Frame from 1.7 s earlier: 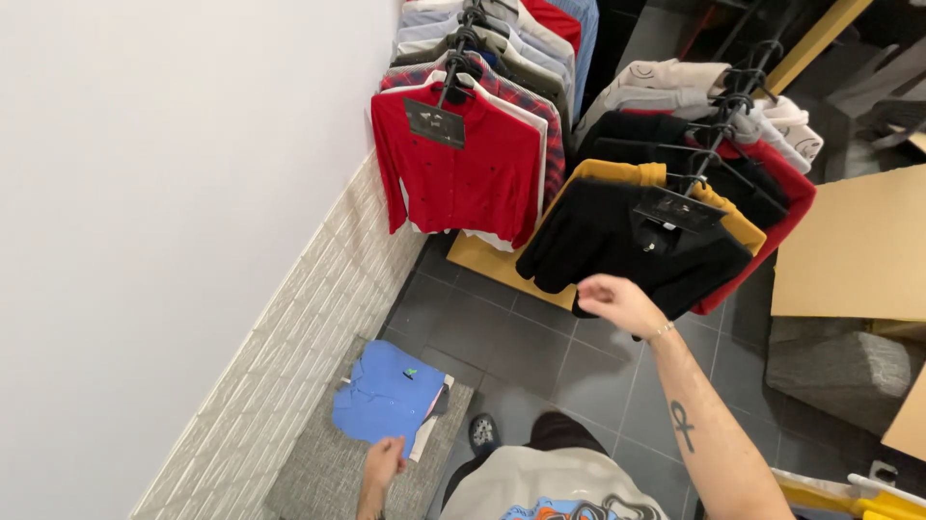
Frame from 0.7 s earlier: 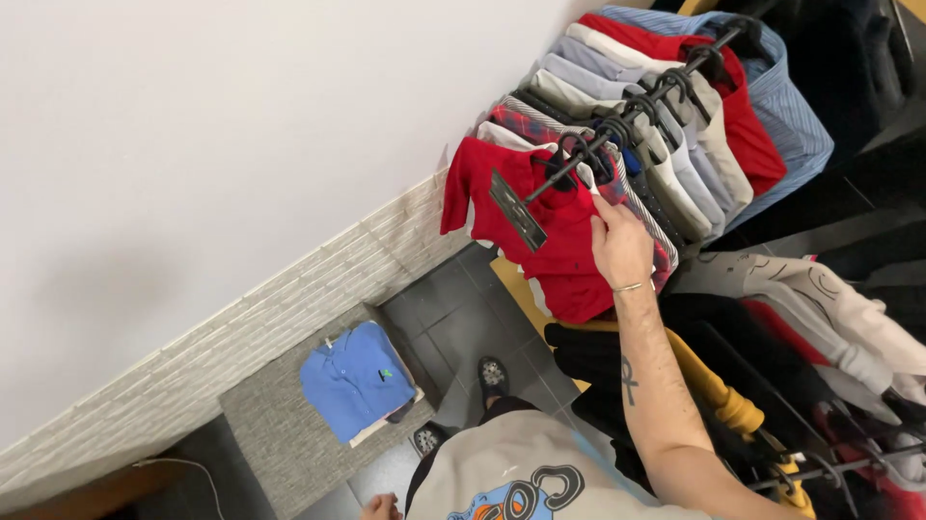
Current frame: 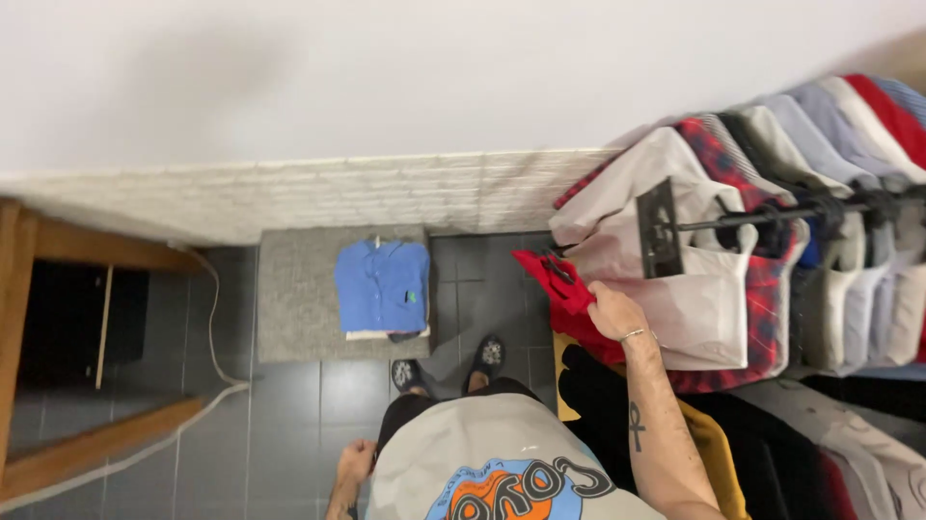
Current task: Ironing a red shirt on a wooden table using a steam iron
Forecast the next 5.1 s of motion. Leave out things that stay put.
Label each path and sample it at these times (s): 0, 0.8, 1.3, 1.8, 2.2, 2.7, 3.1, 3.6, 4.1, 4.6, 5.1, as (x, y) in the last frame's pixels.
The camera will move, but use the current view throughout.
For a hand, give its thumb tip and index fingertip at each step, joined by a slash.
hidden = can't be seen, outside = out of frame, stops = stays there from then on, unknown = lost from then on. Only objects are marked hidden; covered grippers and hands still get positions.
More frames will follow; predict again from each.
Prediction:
red button-up shirt: (567, 300) (359, 373) (192, 504) outside outside outside outside outside outside outside outside
black plastic hanger: (557, 270) (355, 387) outside outside outside outside outside outside outside outside outside
left hand: (377, 442)/(374, 456) (369, 493)/(375, 493) outside outside outside outside outside outside outside outside outside
right hand: (593, 305)/(591, 298) (409, 381)/(400, 382) outside outside outside outside outside outside outside outside outside

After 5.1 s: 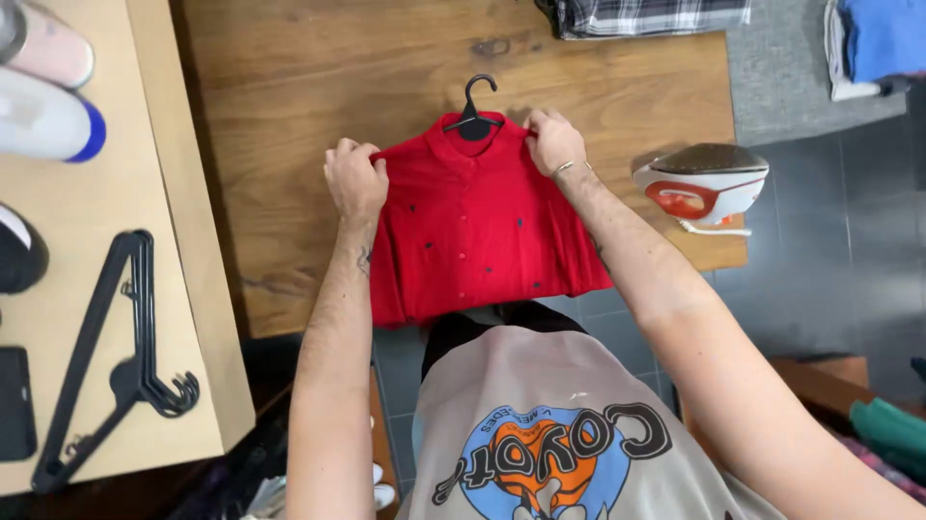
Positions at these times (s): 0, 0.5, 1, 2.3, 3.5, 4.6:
red button-up shirt: (470, 231) (459, 219) (459, 208) (458, 209) (460, 220) (451, 212)
black plastic hanger: (473, 127) (449, 103) stops
left hand: (381, 161)/(377, 158) (382, 145)/(382, 139) (455, 154)/(455, 146) (448, 158)/(452, 155) (454, 178)/(451, 177) (420, 149)/(403, 136)
right hand: (527, 139)/(527, 128) (522, 244)/(524, 228) (488, 217)/(481, 205) (459, 143)/(459, 151) (457, 180)/(463, 180) (470, 170)/(486, 174)

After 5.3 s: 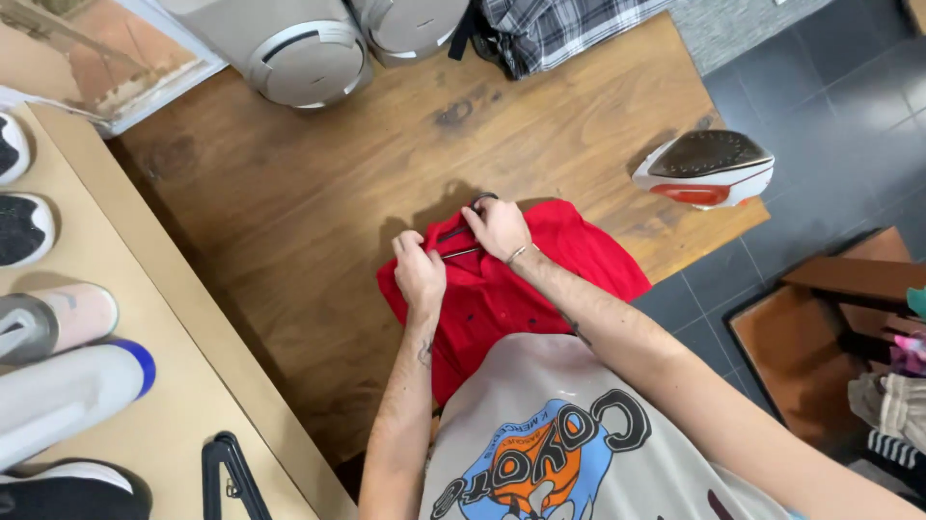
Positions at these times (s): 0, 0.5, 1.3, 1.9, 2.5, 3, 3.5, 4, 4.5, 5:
red button-up shirt: (499, 296) (498, 292) (498, 298) (507, 286) (493, 279) stops
black plastic hanger: (463, 237) (497, 232) (508, 248) (462, 247) (605, 241) (692, 329) (637, 351) (628, 414) outside outside
left hand: (430, 253)/(420, 242) (425, 258)/(418, 243) (411, 249)/(420, 240) (447, 228)/(419, 212) (615, 441)/(628, 430) (550, 321)/(567, 310) (664, 407)/(576, 312) (625, 420)/(569, 361) outside outside
right hand: (466, 207)/(474, 211) (523, 204)/(529, 218) (545, 204)/(544, 220) (513, 223)/(496, 227) (689, 241)/(667, 250) (769, 347)/(770, 340) (666, 357)/(670, 351) (670, 439)/(663, 430) outside outside

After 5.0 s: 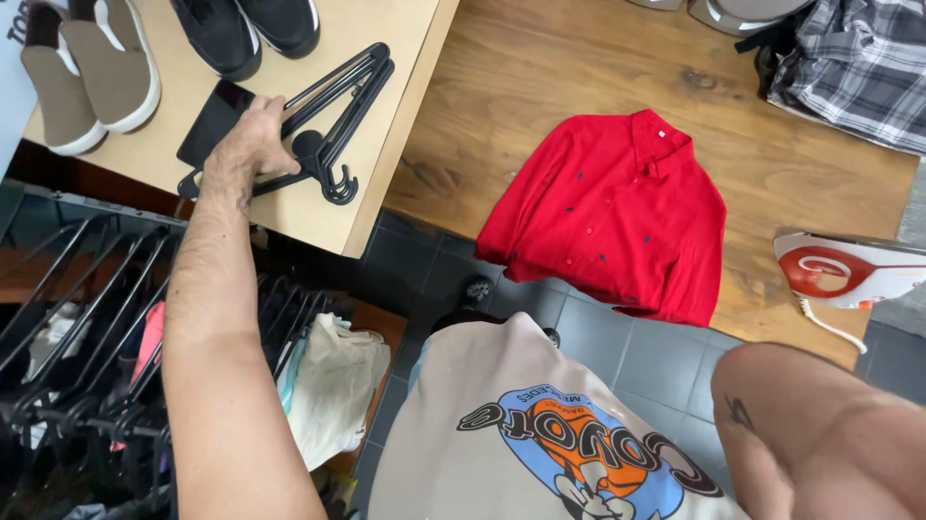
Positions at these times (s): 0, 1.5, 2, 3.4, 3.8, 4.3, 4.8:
black plastic hanger: (305, 137) (284, 150) stops
left hand: (298, 174)/(282, 102) (521, 250)/(546, 219) (534, 317)/(543, 311) (617, 413)/(595, 412) (603, 410)/(610, 415) (625, 423)/(624, 419) (672, 463)/(658, 471)
right hand: (781, 389)/(790, 344) (597, 432)/(550, 390) (650, 451)/(616, 416) (658, 438)/(629, 417) (669, 451)/(648, 443) (658, 445)/(626, 417) outside/(716, 504)

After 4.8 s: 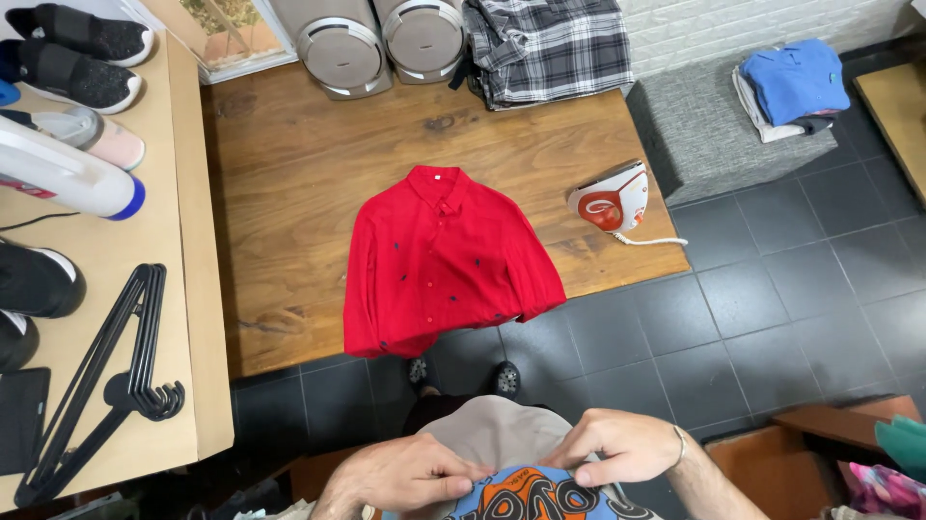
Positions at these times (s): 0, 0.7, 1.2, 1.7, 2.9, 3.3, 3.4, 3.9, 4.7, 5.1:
red button-up shirt: (438, 260) (438, 260) (438, 260) (438, 260) (426, 256) (426, 249) (426, 250) (389, 205) (380, 184) (429, 197)
left hand: (472, 484)/(501, 486) (468, 483)/(489, 485) (474, 449)/(484, 449) (477, 454)/(495, 463) (343, 292)/(332, 284) (390, 231)/(367, 212) (391, 227)/(382, 216) (333, 150)/(331, 147) (481, 297)/(491, 286) (507, 310)/(517, 300)
right hand: (576, 480)/(550, 484) (592, 472)/(547, 482) (535, 446)/(514, 444) (552, 460)/(526, 458) (534, 292)/(554, 272) (529, 276)/(539, 278) (519, 275)/(527, 275) (519, 179)/(525, 180) (528, 144)/(523, 158) (740, 266)/(738, 278)

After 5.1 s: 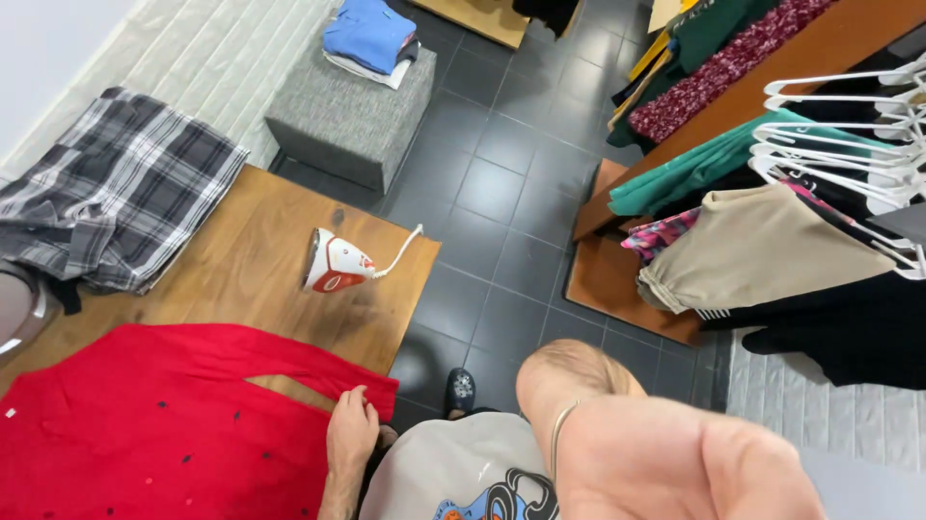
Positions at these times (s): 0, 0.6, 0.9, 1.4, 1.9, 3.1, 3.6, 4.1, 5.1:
red button-up shirt: (174, 441) (174, 464) (196, 458) (191, 459) (195, 465) (201, 456) (217, 450) (200, 455) (206, 435)
left hand: (368, 407)/(366, 389) (405, 392)/(399, 383) (413, 386)/(406, 385) (395, 364)/(362, 379) (390, 368)/(388, 370) (377, 408)/(369, 413) (365, 414)/(358, 409) outside outside
right hand: (456, 322)/(464, 338) (539, 306)/(545, 307) (511, 312)/(519, 313) (540, 371)/(542, 371) (414, 357)/(411, 354) (321, 169)/(319, 164) (344, 168)/(347, 165) (486, 256)/(489, 255) (382, 390)/(386, 378)

